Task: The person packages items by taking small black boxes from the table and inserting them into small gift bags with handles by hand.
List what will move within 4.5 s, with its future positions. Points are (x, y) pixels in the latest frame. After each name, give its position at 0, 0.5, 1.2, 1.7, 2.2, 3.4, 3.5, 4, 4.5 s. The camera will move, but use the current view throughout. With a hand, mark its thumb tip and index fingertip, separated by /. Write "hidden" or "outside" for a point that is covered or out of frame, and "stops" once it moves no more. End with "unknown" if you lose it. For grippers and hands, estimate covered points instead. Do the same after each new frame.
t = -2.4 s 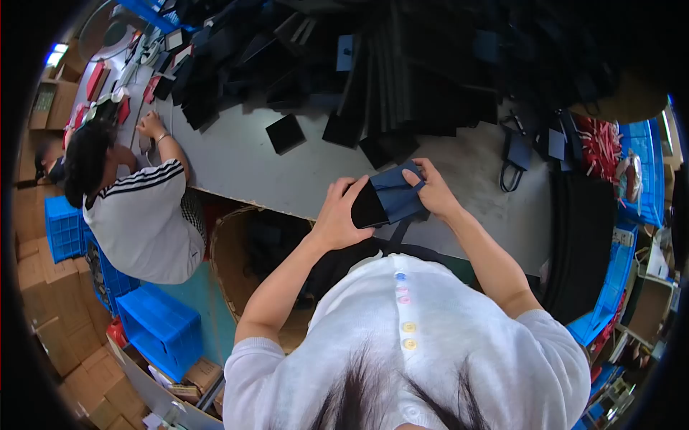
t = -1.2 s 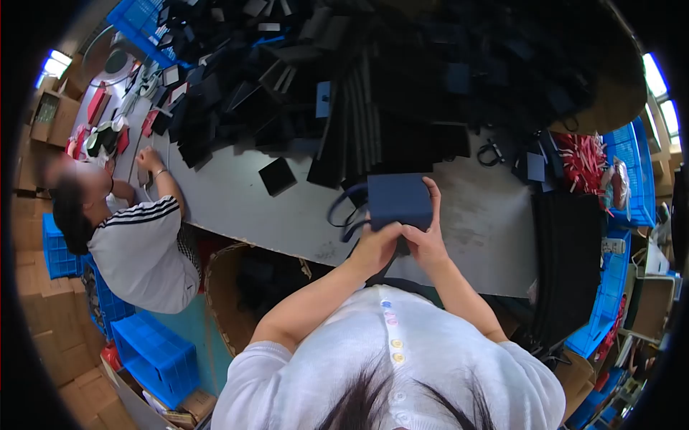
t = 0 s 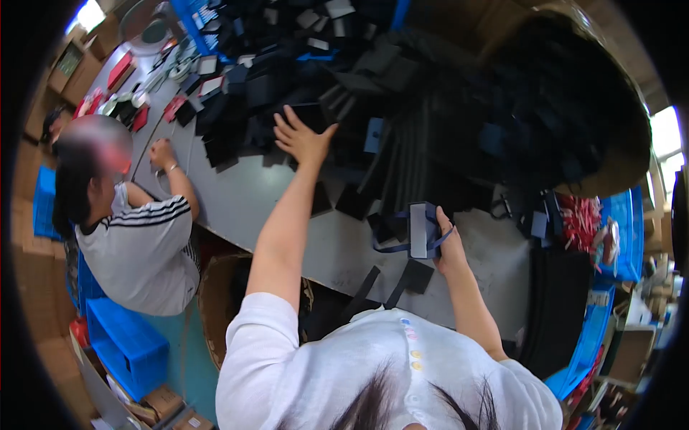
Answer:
navy gift bag: (422, 230) (443, 244) (489, 267) (484, 272) (300, 283) hidden hidden hidden hidden
small black box: (307, 118) (305, 121) (467, 245) (466, 260) hidden hidden hidden hidden hidden
dark gray square box: (416, 276) (416, 276) (416, 276) (416, 276) (463, 294) (328, 214) (330, 225) (316, 52) hidden
left hand: (336, 127)/(288, 107) (320, 133)/(277, 113) (443, 269)/(478, 207) (446, 279)/(488, 245) (304, 270)/(306, 255) (336, 216)/(331, 212) (334, 220)/(335, 216) (329, 55)/(313, 45) (338, 71)/(329, 52)
right hand: (444, 205)/(430, 213) (468, 227)/(453, 227) (511, 263)/(504, 261) (502, 263)/(498, 259) (453, 308)/(477, 282) (400, 248)/(403, 242) (386, 246)/(390, 237) (477, 223)/(478, 216) (500, 88)/(503, 77)

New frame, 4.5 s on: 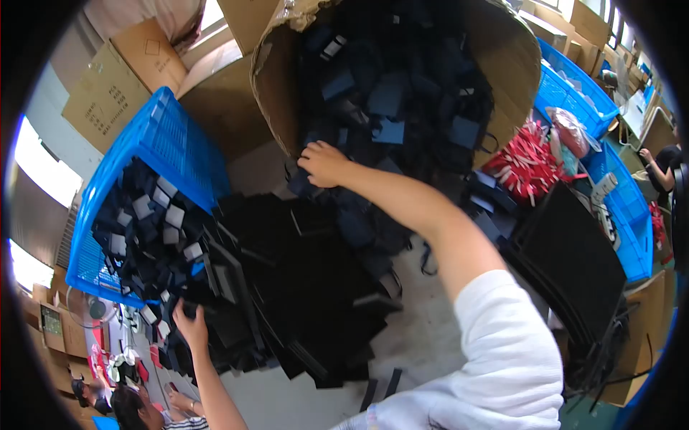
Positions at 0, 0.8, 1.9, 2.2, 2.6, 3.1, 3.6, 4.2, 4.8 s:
navy gift bag: hidden hidden (446, 227) (417, 315) (344, 419) outside (307, 426) (308, 414) (341, 411)
small black box: hidden hidden hidden hidden hidden hidden hidden (223, 386) (320, 419)
left hand: (201, 310)/(185, 300) (226, 390)/(217, 379) (275, 415)/(265, 403) (371, 420)/(361, 392) outside/(343, 398) outside/(287, 412) (259, 407)/(230, 396) (239, 393)/(210, 372) (347, 423)/(309, 405)
right hand: (317, 178)/(310, 163) (405, 226)/(403, 203) (433, 243)/(444, 211) (450, 320)/(440, 292) (366, 414)/(359, 392) (307, 429)/outside (296, 414)/(297, 402) (298, 399)/(297, 393) (331, 398)/(330, 394)

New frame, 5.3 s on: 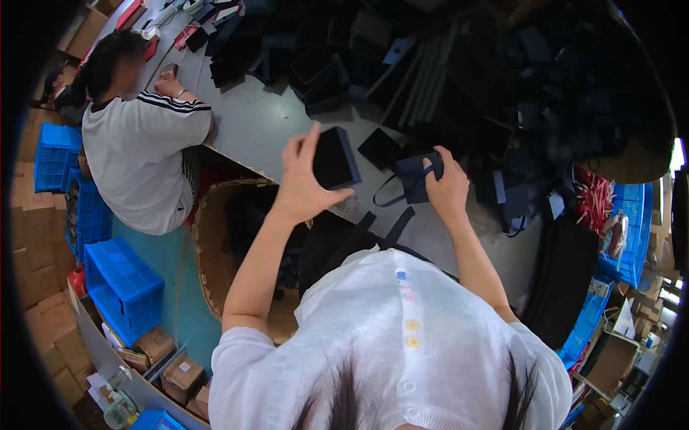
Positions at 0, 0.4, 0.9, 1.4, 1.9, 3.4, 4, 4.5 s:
navy gift bag: (420, 177) (426, 173) (410, 192) hidden hidden hidden hidden hidden
small black box: (335, 158) (380, 171) (377, 197) hidden hidden hidden hidden hidden
small black box: (319, 176) (320, 180) (320, 180) (320, 180) (320, 180) (318, 176) (362, 198) hidden
navy gift bag: (490, 188) (490, 188) (490, 188) (489, 182) (364, 181) (409, 174) (396, 187) hidden
left hand: (346, 193)/(323, 125) (379, 203)/(368, 141) (382, 221)/(384, 163) (256, 209)/(246, 192) (354, 234)/(316, 184) (328, 193)/(304, 155) (370, 219)/(367, 164) (287, 223)/(281, 200)
right hand: (432, 157)/(439, 147) (442, 149)/(437, 146) (422, 169)/(417, 167) (488, 190)/(506, 168) (391, 170)/(378, 177) (425, 148)/(415, 155) (405, 159)/(403, 160) (485, 197)/(508, 168)

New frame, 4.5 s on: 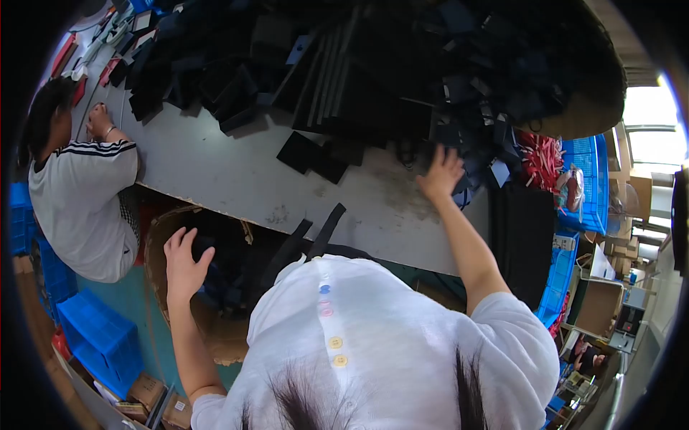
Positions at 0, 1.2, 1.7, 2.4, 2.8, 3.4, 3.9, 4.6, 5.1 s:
navy gift bag: (436, 156) (383, 187) (383, 200) (374, 187) (368, 185) (353, 192) (347, 200) (353, 193) (348, 197)
small black box: hidden hidden hidden (223, 79) (234, 142) (249, 186) (253, 186) (262, 171) (307, 191)
left hand: (216, 250)/(206, 229) (383, 208)/(383, 164) (364, 232)/(379, 171) (238, 89)/(212, 57) (246, 155)/(236, 117) (250, 169)/(250, 164) (251, 170)/(251, 168) (265, 197)/(256, 151) (295, 217)/(307, 164)
right hand: (419, 181)/(438, 146) (411, 211)/(412, 197) (426, 188)/(430, 187) (393, 172)/(383, 166) (386, 170)/(382, 163) (370, 172)/(367, 167) (362, 182)/(361, 178) (362, 177)/(370, 172) (355, 181)/(361, 171)

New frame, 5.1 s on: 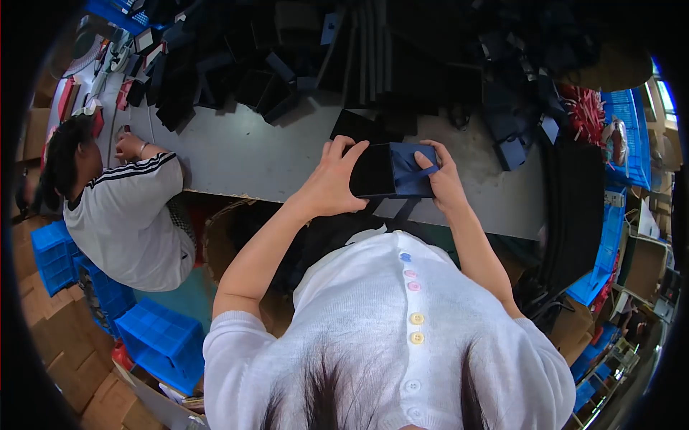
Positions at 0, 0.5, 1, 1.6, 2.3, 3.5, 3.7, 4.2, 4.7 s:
navy gift bag: (413, 170) (386, 181) hidden hidden hidden hidden hidden hidden hidden
navy gift bag: hidden hidden (503, 95) (406, 147) (390, 144) (399, 156) (401, 162) (369, 199) hidden
small black box: hidden hidden hidden hidden hidden (328, 167) (358, 174) hidden hidden
navy gift bag: hidden hidden hidden (476, 129) (476, 129) (476, 129) (476, 129) (476, 129) (419, 155)
left hand: (364, 198)/(368, 143) (387, 185)/(381, 134) (298, 226)/(287, 205) (419, 185)/(397, 130) (345, 150)/(307, 97) (334, 193)/(314, 142) (357, 203)/(358, 145) (361, 197)/(355, 167) (406, 214)/(375, 166)
right hand: (419, 154)/(422, 142) (391, 178)/(398, 148) (483, 112)/(504, 90) (430, 190)/(425, 127) (398, 110)/(380, 119) (414, 125)/(406, 131) (411, 130)/(405, 136) (391, 202)/(384, 172) (434, 175)/(443, 148)

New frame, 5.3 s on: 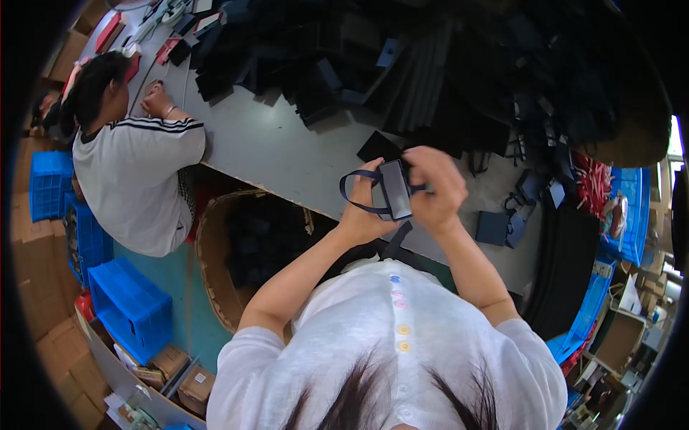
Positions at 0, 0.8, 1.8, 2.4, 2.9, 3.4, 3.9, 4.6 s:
navy gift bag: (394, 190) (425, 181) hidden hidden hidden hidden hidden hidden
navy gift bag: (492, 228) (492, 228) (494, 224) (392, 195) (380, 179) (424, 175) (422, 190) hidden
small black box: hidden (318, 115) (318, 115) (318, 115) (318, 115) (321, 115) (384, 189) hidden
left hand: (400, 218)/(385, 161) (344, 163)/(341, 112) (311, 225)/(305, 201) (408, 234)/(395, 169) (411, 214)/(356, 146) (325, 136)/(304, 102) (373, 213)/(389, 163) (307, 241)/(303, 212)
right hand: (419, 166)/(415, 150) (444, 162)/(440, 159) (479, 232)/(501, 203) (426, 213)/(426, 173) (428, 142)/(412, 141) (448, 157)/(436, 154) (444, 170)/(439, 165) (504, 216)/(533, 218)

